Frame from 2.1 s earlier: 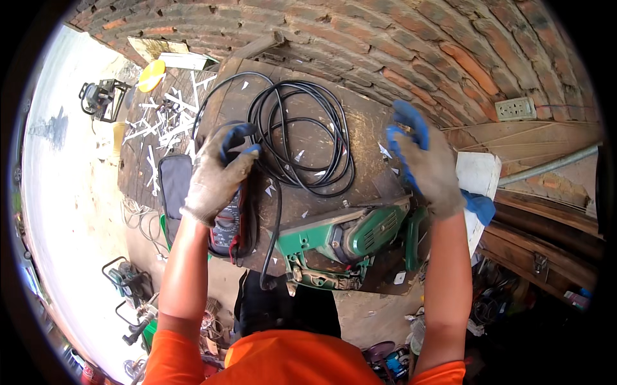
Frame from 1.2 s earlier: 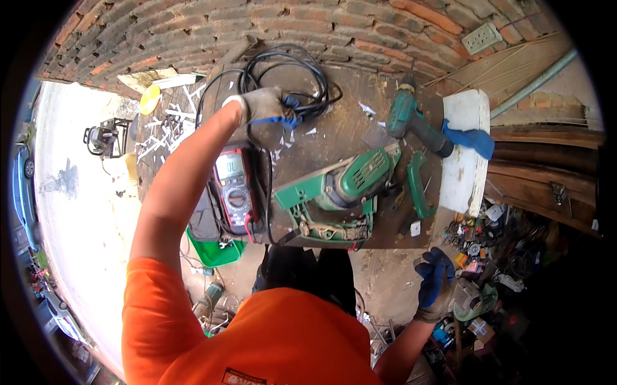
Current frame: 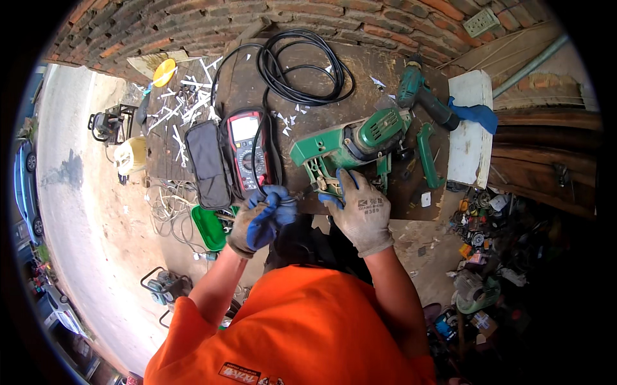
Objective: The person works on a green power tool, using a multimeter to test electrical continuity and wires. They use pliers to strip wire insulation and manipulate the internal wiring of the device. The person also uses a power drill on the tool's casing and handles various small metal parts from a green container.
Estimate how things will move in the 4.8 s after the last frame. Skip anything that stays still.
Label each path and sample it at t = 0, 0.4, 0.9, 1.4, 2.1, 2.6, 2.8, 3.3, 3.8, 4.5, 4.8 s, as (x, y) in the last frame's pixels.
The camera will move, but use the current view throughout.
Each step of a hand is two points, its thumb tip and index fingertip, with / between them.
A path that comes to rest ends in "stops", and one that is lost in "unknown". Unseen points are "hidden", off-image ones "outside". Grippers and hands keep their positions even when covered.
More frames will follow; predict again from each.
teal cordless drill: (416, 91) (416, 91) (416, 91) (416, 91) (455, 83) (432, 209) (422, 207) (414, 194) (405, 163) (402, 170) (412, 164)
left hand: (269, 199)/(282, 190) (283, 199)/(270, 166) (292, 204)/(287, 191) (293, 208)/(283, 184) (319, 204)/(300, 179) (331, 205)/(341, 189) (334, 205)/(341, 184) (342, 197)/(343, 186) (350, 200)/(352, 186) (347, 205)/(355, 189) (351, 198)/(353, 178)
right hand: (327, 200)/(344, 171) (327, 202)/(344, 171) (328, 204)/(346, 173) (430, 128)/(437, 117) (448, 95)/(454, 81) (428, 246)/(431, 181) (425, 246)/(426, 182) (428, 241)/(425, 186) (437, 208)/(417, 152) (438, 218)/(419, 160) (446, 214)/(428, 154)

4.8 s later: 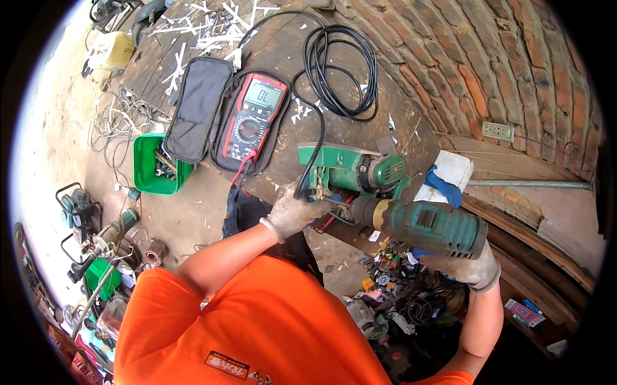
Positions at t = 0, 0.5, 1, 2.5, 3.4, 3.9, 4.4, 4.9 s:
teal cordless drill: (424, 225) (431, 227) (422, 218) (422, 213) (443, 210) (436, 160) (398, 132) (400, 141)
left hand: (322, 210)/(333, 194) (322, 211)/(333, 203) (328, 211)/(331, 200) (325, 205)/(323, 198) (329, 219)/(312, 185) (316, 187)/(310, 165) (343, 241)/(337, 224) (342, 242)/(342, 216)
right hand: (421, 267)/(427, 218) (425, 267)/(432, 219) (419, 258)/(424, 216) (414, 257)/(418, 201) (440, 247)/(436, 200) (428, 170)/(448, 143) (401, 149)/(413, 118) (410, 156)/(408, 130)

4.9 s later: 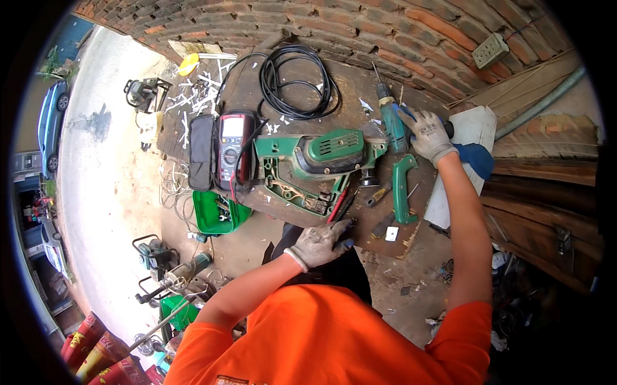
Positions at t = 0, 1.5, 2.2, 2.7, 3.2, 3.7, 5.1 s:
left hand: (349, 245)/(348, 218) (239, 170)/(251, 175) (233, 148)/(241, 151) (263, 188)/(276, 155) (242, 207)/(254, 193) (286, 202)/(301, 191) (276, 245)/(278, 217)
right hand: (417, 135)/(400, 107) (273, 202)/(288, 192) (286, 199)/(299, 198) (291, 209)/(295, 203) (351, 216)/(358, 200) (313, 220)/(325, 190) (368, 239)/(381, 226)

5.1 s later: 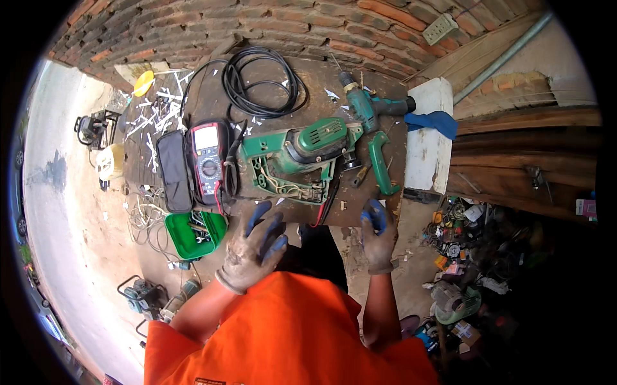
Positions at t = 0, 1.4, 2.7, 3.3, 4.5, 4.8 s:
green-handled screwdriver: hidden hidden hidden (181, 275) (306, 284) (322, 271)
left hand: (282, 242)/(279, 214) (218, 312)/(221, 314) (190, 246)/(183, 242) (164, 272)/(165, 265) (282, 295)/(281, 266) (313, 280)/(315, 241)
right hand: (361, 216)/(369, 201) (235, 264)/(240, 258) (197, 234)/(199, 235) (189, 279)/(190, 279) (319, 295)/(309, 273) (329, 281)/(326, 264)

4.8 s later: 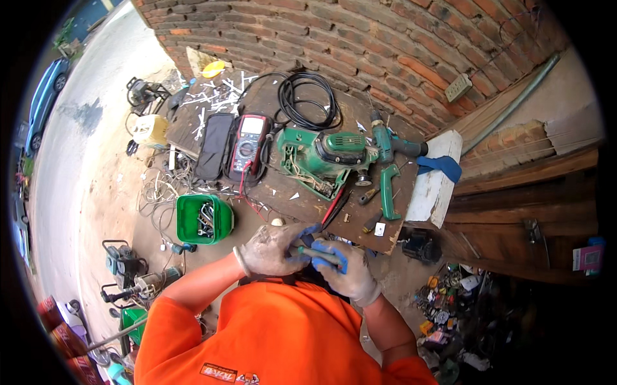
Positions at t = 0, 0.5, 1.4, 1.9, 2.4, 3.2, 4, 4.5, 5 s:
green-handled screwdriver: (316, 254) (360, 208) (347, 187) (341, 185) (339, 186) (333, 176) (344, 169) (348, 180) (346, 188)
left hand: (305, 263)/(318, 226) (319, 216)/(317, 215) (334, 202)/(336, 202) (334, 203)/(336, 201) (334, 200)/(333, 197) (344, 191)/(344, 185) (337, 196)/(341, 188) (335, 202)/(337, 198) (333, 215)/(339, 204)
right hand: (319, 264)/(322, 248) (370, 212)/(373, 209) (353, 180)/(362, 189) (348, 183)/(370, 180) (345, 187)/(370, 185) (334, 167)/(331, 156) (355, 170)/(354, 142) (353, 183)/(354, 167) (350, 189)/(355, 183)

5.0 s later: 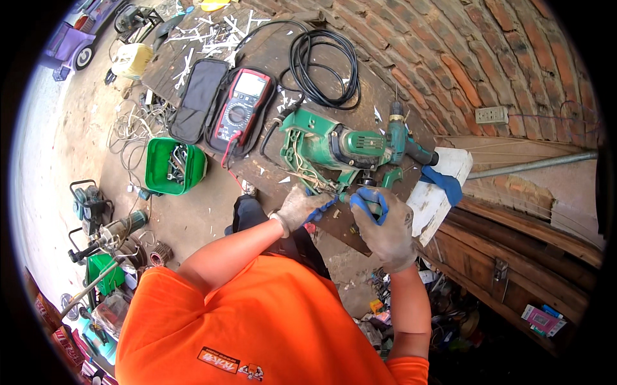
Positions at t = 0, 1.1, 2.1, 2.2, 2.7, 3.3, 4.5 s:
green-handled screwdriver: (353, 199) (351, 195) (348, 194) (349, 195) (348, 191) (328, 204) (319, 191)
left hand: (323, 208)/(332, 196) (330, 198)/(331, 198) (331, 197)/(331, 199) (331, 198)/(331, 198) (322, 205)/(331, 197) (306, 214)/(297, 200) (304, 182)/(305, 174)
right hand: (357, 203)/(364, 196) (350, 197)/(360, 195) (353, 199)/(354, 171) (353, 196)/(356, 168) (354, 198)/(356, 172) (322, 206)/(334, 179) (313, 197)/(321, 177)

